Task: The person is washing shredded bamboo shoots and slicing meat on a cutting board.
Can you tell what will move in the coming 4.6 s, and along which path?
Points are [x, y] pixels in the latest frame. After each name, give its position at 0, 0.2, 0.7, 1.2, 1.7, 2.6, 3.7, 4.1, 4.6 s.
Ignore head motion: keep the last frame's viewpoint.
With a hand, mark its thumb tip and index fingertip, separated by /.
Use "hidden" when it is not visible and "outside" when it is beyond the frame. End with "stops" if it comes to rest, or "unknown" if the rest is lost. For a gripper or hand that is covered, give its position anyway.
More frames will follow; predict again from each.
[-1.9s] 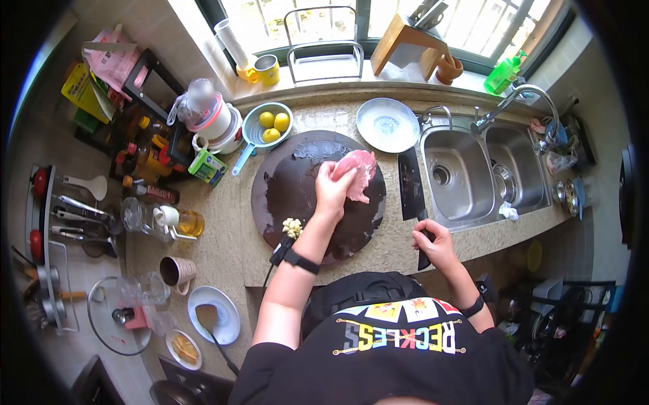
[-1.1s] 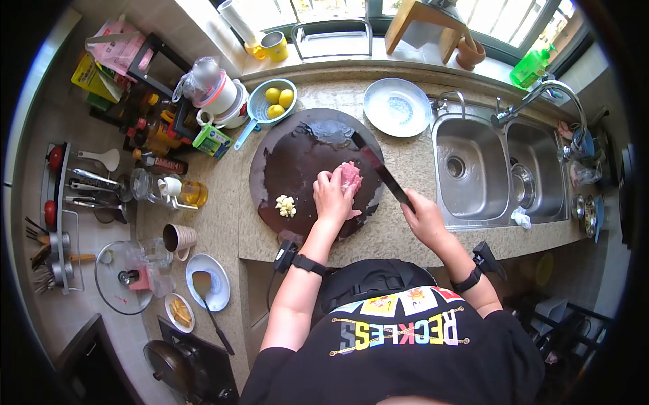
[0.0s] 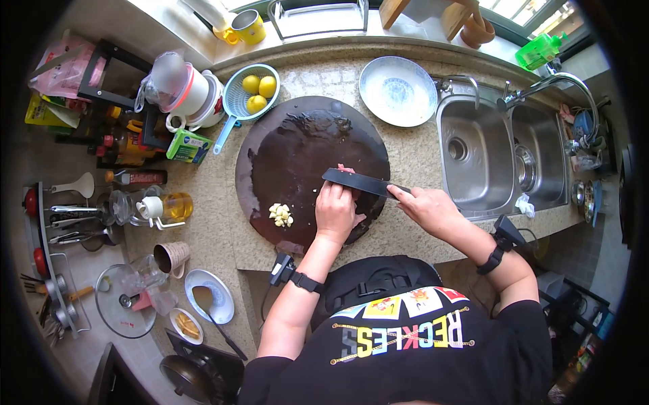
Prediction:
black cleaver knife: [358, 182] [358, 181] [323, 174] [345, 180] [308, 175] [352, 181] [345, 176] [326, 173] [349, 183]
left hand: [357, 202]/[351, 171] [353, 193]/[349, 170] [350, 190]/[347, 172] [352, 195]/[349, 174] stops
right hand: [402, 204]/[392, 185] [409, 201]/[393, 181] [372, 187]/[356, 168] [398, 194]/[381, 177] [357, 185]/[342, 168] [405, 194]/[389, 177] [396, 190]/[384, 175] [374, 185]/[363, 172] [402, 195]/[388, 180]

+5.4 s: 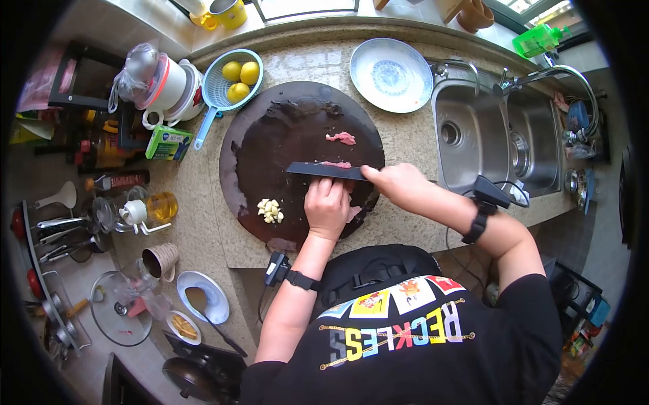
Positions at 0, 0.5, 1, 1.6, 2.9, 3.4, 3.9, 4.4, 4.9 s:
black cleaver knife: [326, 171] [338, 166] [319, 166] [348, 177] [337, 153] [339, 171] [336, 143] [318, 169] [341, 172]
right hand: [380, 182]/[370, 169] [393, 181]/[380, 166] [367, 179]/[365, 172] [405, 188]/[393, 175] [387, 168]/[385, 158] [394, 184]/[389, 175] [382, 162]/[378, 152] [368, 181]/[364, 174] [396, 186]/[394, 177]

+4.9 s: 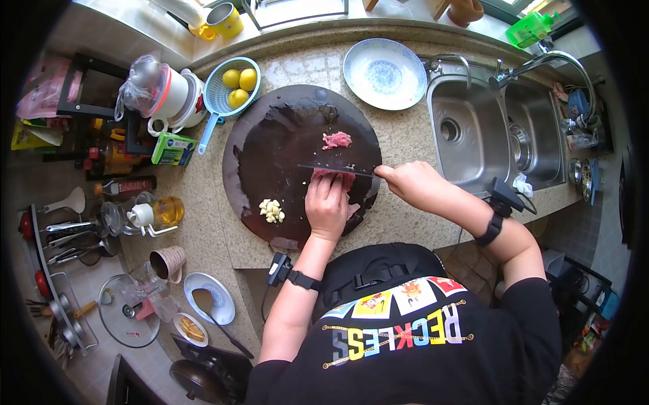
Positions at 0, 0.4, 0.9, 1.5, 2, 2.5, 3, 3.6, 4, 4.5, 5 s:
black cleaver knife: [337, 170] [342, 176] [318, 171] [317, 171] [331, 141] [343, 176] [316, 170] [340, 178] [338, 177] [337, 177] [322, 173]
right hand: [392, 181]/[389, 172] [400, 185]/[395, 179] [372, 182]/[366, 174] [367, 182]/[361, 173] [382, 161]/[381, 153] [397, 187]/[393, 180] [366, 182]/[362, 173] [393, 191]/[390, 183] [391, 189]/[387, 182] [389, 190]/[383, 181] [373, 187]/[368, 178]

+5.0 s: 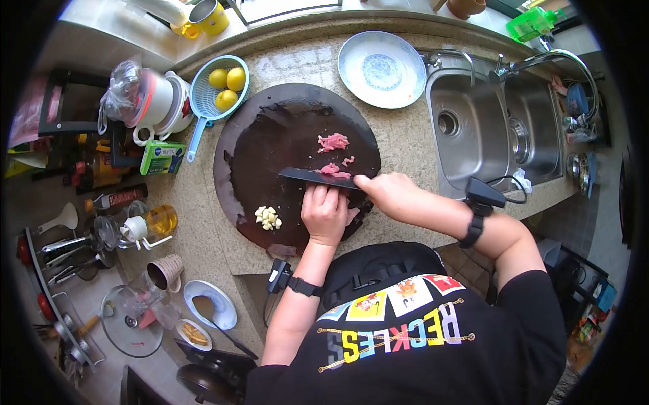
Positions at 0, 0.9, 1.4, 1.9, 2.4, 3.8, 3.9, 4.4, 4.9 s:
black cleaver knife: [318, 178] [341, 182] [326, 178] [345, 180] [334, 175] [343, 179] [343, 189] [343, 187] [323, 181]
right hand: [373, 191]/[367, 182] [395, 195]/[391, 186] [377, 190]/[376, 181] [398, 196]/[390, 185] [385, 191]/[382, 181] [397, 197]/[394, 189] [402, 202]/[396, 193] [404, 204]/[394, 194] [379, 196]/[373, 187]

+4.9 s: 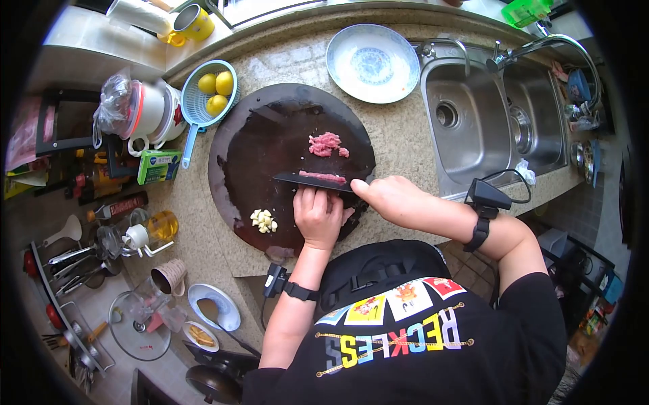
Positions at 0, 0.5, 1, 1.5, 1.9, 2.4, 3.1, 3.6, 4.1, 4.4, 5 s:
black cleaver knife: [314, 182] [292, 176] [299, 179] [329, 152] [346, 186] [335, 183] [327, 177] [334, 170] [289, 180] [329, 163] [333, 192]
right hand: [373, 195]/[366, 187] [346, 190]/[340, 182] [352, 195]/[347, 184] [378, 172]/[378, 162] [406, 202]/[400, 195] [392, 200]/[387, 192] [382, 186]/[379, 177] [388, 184]/[384, 176] [340, 206]/[338, 188] [372, 179]/[371, 169] [396, 207]/[389, 198]

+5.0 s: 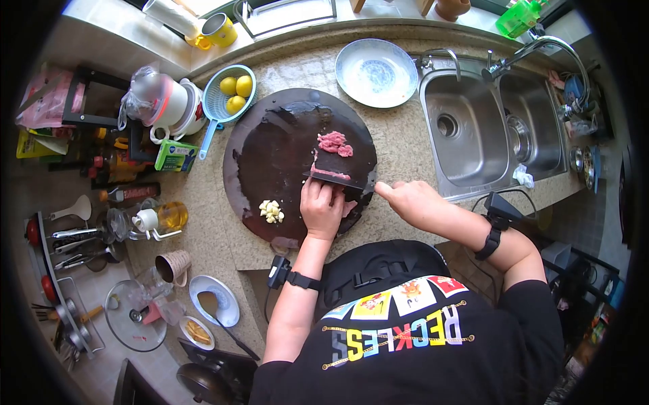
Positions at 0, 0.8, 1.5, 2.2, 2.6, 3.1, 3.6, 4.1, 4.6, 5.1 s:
black cleaver knife: [338, 181] [333, 179] [323, 174] [303, 168] [336, 135] [336, 176] [336, 174] [338, 175] [299, 167] [340, 180]
left hand: [338, 186]/[335, 180] [337, 184]/[333, 174] [337, 186]/[332, 173] [336, 186]/[330, 176] [336, 185]/[333, 179] [337, 186]/[333, 178] [335, 188]/[332, 180] [328, 182]/[320, 172] [330, 185]/[323, 176] [333, 186]/[330, 178]
right hand: [395, 197]/[388, 187] [389, 197]/[381, 189] [375, 192]/[367, 180] [350, 190]/[345, 180] [380, 169]/[377, 158] [384, 195]/[381, 186] [386, 189]/[382, 181] [389, 191]/[383, 182] [343, 186]/[341, 177] [394, 198]/[387, 187]

